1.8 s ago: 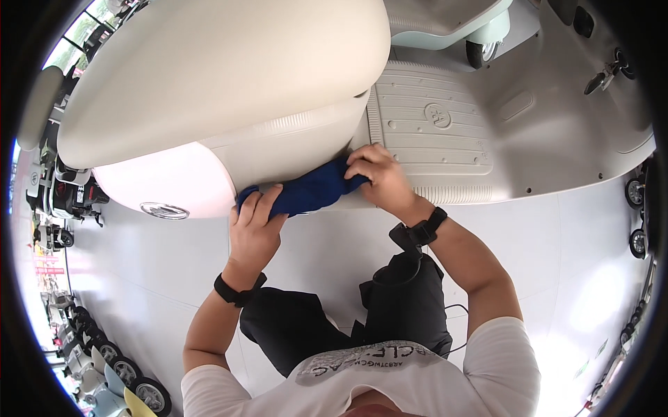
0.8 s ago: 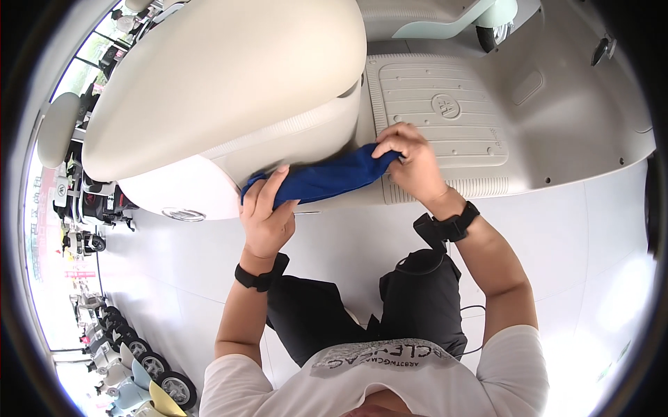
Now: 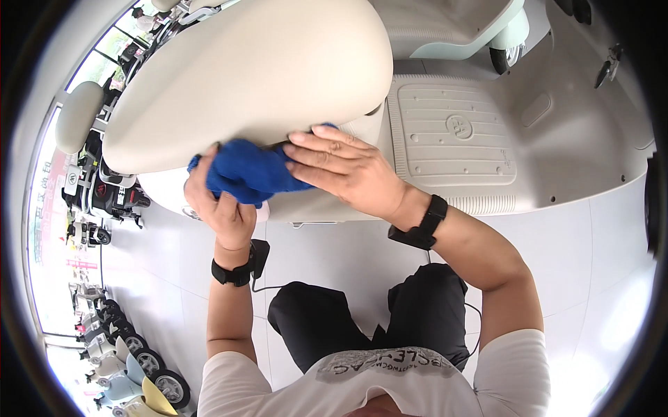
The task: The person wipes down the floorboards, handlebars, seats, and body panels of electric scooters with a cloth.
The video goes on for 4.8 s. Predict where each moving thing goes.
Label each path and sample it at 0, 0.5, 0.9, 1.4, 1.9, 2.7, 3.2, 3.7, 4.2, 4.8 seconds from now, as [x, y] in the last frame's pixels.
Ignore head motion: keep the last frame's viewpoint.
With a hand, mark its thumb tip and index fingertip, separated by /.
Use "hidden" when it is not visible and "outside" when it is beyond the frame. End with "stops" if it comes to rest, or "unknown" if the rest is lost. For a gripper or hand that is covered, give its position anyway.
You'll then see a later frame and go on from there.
blue cleaning cloth: [256, 170] [254, 72] [249, 86] [365, 187] [403, 175] [394, 204] [477, 203] [388, 245] [442, 241] [375, 225]
left hand: [233, 181]/[239, 170] [213, 126]/[215, 97] [222, 132]/[216, 103] [336, 215]/[346, 207] [374, 208]/[390, 190] [363, 231]/[371, 225] [437, 226]/[450, 222] [363, 244]/[367, 243] [405, 246]/[410, 232] [325, 218]/[329, 214]
right hand: [320, 173]/[296, 165] [302, 32]/outside [288, 93]/[275, 54] [407, 169]/[397, 153] [429, 168]/[426, 146] [418, 219]/[413, 195] [496, 219]/[502, 196] [420, 253]/[409, 246] [468, 237]/[468, 233] [406, 219]/[399, 209]

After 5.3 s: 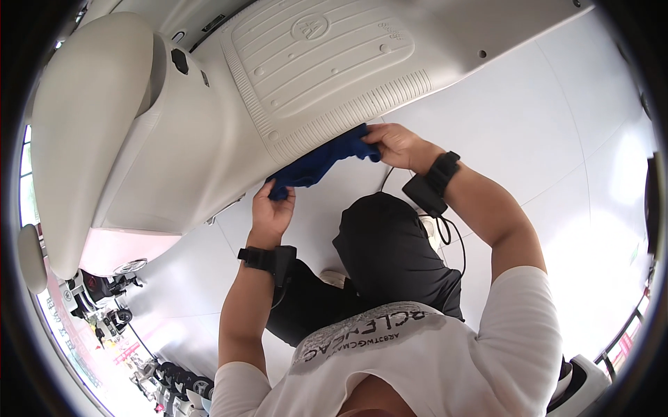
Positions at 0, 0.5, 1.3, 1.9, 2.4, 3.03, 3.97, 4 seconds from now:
blue cleaning cloth: [322, 161] [432, 106] [361, 136] [330, 157] [298, 142] [297, 80] [300, 113] [299, 116]
left hand: [269, 179]/[271, 174] [397, 114]/[396, 107] [323, 143]/[321, 140] [284, 173]/[286, 169] [244, 165]/[237, 150] [297, 118]/[282, 88] [288, 149]/[279, 123] [286, 153]/[278, 126]
right hand: [360, 139]/[349, 136] [477, 77]/[471, 75] [401, 106]/[389, 100] [367, 125]/[354, 127] [358, 91]/[331, 83] [330, 97]/[316, 71] [335, 131]/[317, 110] [335, 138]/[318, 117]

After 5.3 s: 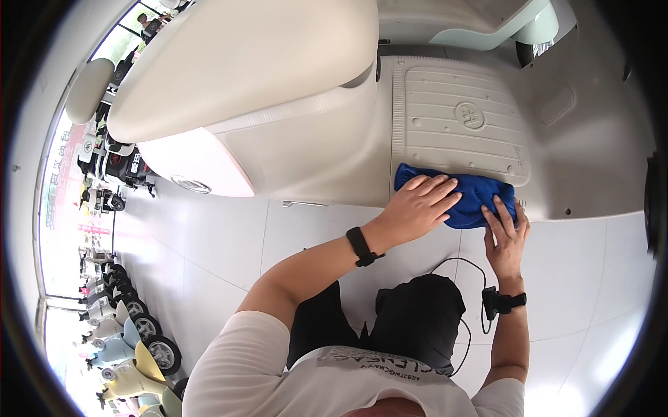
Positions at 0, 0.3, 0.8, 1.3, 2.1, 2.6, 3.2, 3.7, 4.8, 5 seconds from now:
blue cleaning cloth: [468, 198] [469, 197] [399, 184] [440, 189] [500, 193] [435, 189] [401, 183] [485, 194] [440, 203] [347, 169]
left hand: [445, 218]/[457, 195] [444, 218]/[459, 187] [381, 212]/[383, 176] [415, 214]/[427, 176] [472, 219]/[492, 182] [411, 215]/[424, 172] [378, 212]/[385, 169] [457, 218]/[478, 181] [391, 210]/[408, 188] [302, 184]/[298, 153]
right hand: [493, 227]/[485, 208] [492, 227]/[489, 193] [411, 216]/[407, 176] [459, 222]/[453, 190] [505, 225]/[515, 186] [454, 218]/[449, 175] [423, 216]/[411, 179] [506, 225]/[504, 191] [483, 213]/[474, 182] [416, 174]/[404, 129]

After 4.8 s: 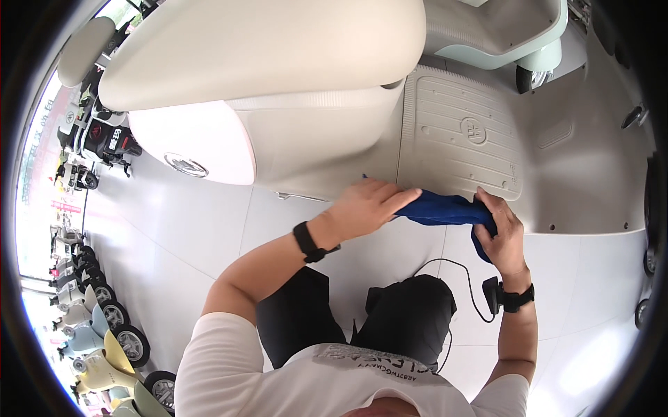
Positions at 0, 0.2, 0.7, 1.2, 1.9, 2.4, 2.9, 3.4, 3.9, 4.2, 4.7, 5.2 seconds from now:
blue cleaning cloth: [443, 210] [376, 169] [203, 45] [172, 88] [131, 94] [167, 66] [128, 85] [209, 57] [211, 64] [168, 78] [204, 73] [238, 60]
left hand: [394, 211]/[414, 193] [321, 178]/[325, 145] [168, 43]/[158, 33] [155, 103]/[149, 86] [110, 88]/[108, 73] [142, 77]/[133, 48] [111, 82]/[116, 62] [177, 48]/[176, 23] [184, 62]/[188, 31] [147, 68]/[152, 45] [173, 55]/[179, 32] [198, 52]/[205, 25]
right hand: [480, 221]/[477, 193] [442, 182]/[441, 139] outside [209, 40]/[196, 24] [149, 74]/[139, 59] [197, 29]/[194, 15] [131, 82]/[132, 47] [253, 50]/[242, 9] [255, 56]/[260, 11] [194, 88]/[190, 48] [234, 83]/[235, 49] [277, 71]/[276, 30]

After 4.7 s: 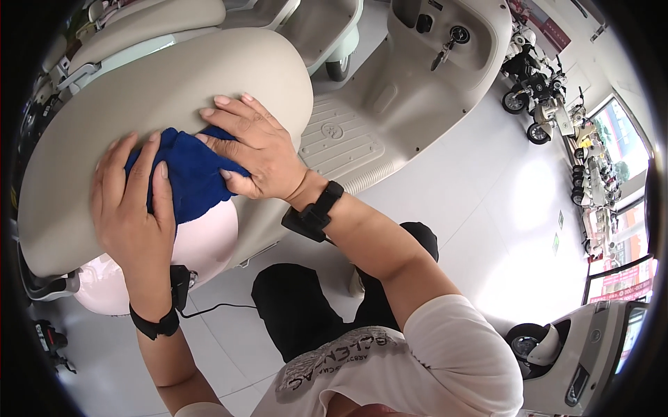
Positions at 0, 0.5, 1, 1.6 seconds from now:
blue cleaning cloth: [194, 172] [219, 152] [218, 168] [232, 184]
left hand: [155, 163]/[152, 137] [183, 154]/[179, 126] [182, 170]/[184, 147] [171, 182]/[173, 161]
right hand: [222, 172]/[204, 145] [247, 152]/[235, 120] [243, 177]/[248, 138] [295, 184]/[289, 151]

